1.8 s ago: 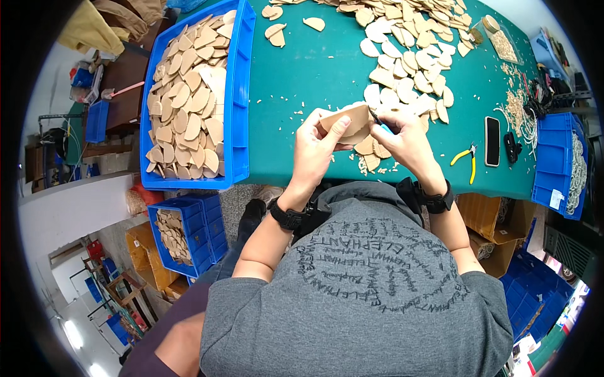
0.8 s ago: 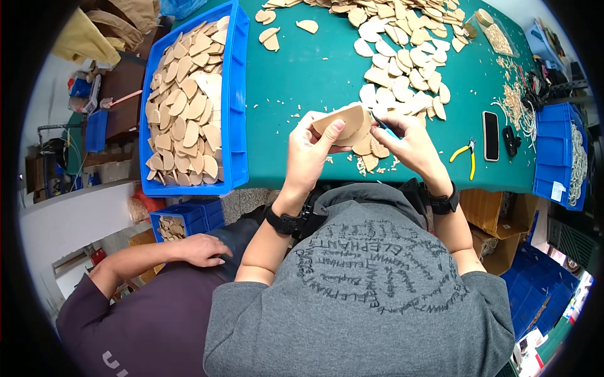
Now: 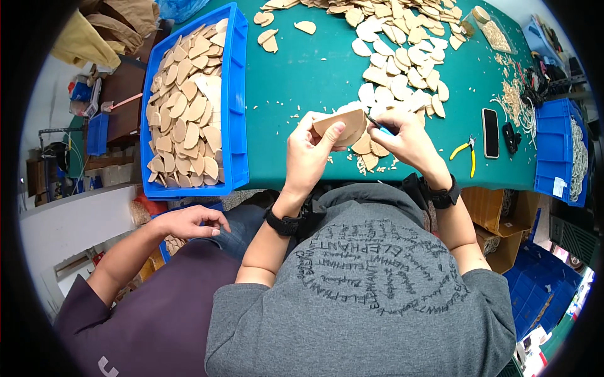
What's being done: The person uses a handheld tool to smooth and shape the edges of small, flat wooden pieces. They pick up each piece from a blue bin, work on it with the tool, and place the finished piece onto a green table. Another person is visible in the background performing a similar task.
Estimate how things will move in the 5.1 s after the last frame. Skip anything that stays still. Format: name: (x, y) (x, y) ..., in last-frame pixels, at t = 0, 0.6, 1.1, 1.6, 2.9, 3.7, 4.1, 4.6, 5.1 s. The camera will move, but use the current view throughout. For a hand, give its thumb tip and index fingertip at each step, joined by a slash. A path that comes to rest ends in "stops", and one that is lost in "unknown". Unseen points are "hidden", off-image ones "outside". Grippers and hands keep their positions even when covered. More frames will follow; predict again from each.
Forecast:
blue-handled cutters: (379, 126) (388, 124) (378, 117) (401, 121) (392, 132) (382, 126) (374, 127) (383, 144) (240, 159)
stack of half-round wooden pieces: (343, 127) (351, 130) (350, 138) (222, 127) hidden hidden hidden hidden hidden
half-round wooden piece: hidden hidden hidden (343, 111) (315, 128) (346, 130) (340, 139) (317, 126) (294, 135)
left hand: (341, 123)/(337, 122) (337, 119)/(347, 117) (337, 125)/(351, 122) (214, 136)/(209, 132) (316, 121)/(310, 117) (351, 126)/(351, 115) (351, 133)/(353, 125) (386, 182)/(383, 170) (310, 123)/(308, 120)
right hand: (372, 131)/(374, 127) (376, 116)/(366, 111) (361, 106)/(354, 110) (396, 101)/(384, 107) (381, 123)/(379, 129) (368, 130)/(369, 131) (359, 135)/(358, 131) (359, 145)/(356, 132) (354, 142)/(351, 97)

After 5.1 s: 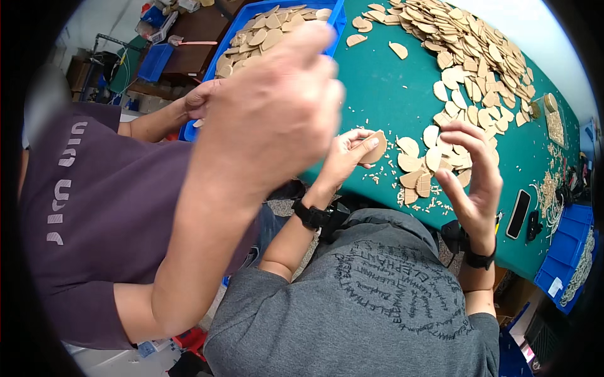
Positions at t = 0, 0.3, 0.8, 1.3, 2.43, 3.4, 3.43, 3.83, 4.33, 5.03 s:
blue-handled cutters: (317, 146) (193, 116) stops
half-round wooden piece: (373, 147) (372, 147) (373, 147) (373, 146) (372, 150) (365, 149) (364, 150) (354, 153) (334, 156) (308, 161)
left hand: (385, 142)/(382, 138) (371, 140)/(371, 135) (371, 140)/(371, 136) (374, 138)/(376, 135) (375, 143)/(377, 140) (371, 142)/(374, 139) (370, 142)/(373, 139) (360, 146)/(363, 144) (315, 149)/(326, 150) (313, 154)/(318, 153)
right hand: (431, 178)/(444, 140) outside/(389, 370) outside/(417, 325) (431, 295)/(432, 229) (411, 235)/(420, 200) (400, 212)/(408, 192) (399, 210)/(407, 191) (367, 193)/(371, 181) (265, 139)/(273, 115) (258, 117)/(254, 119)

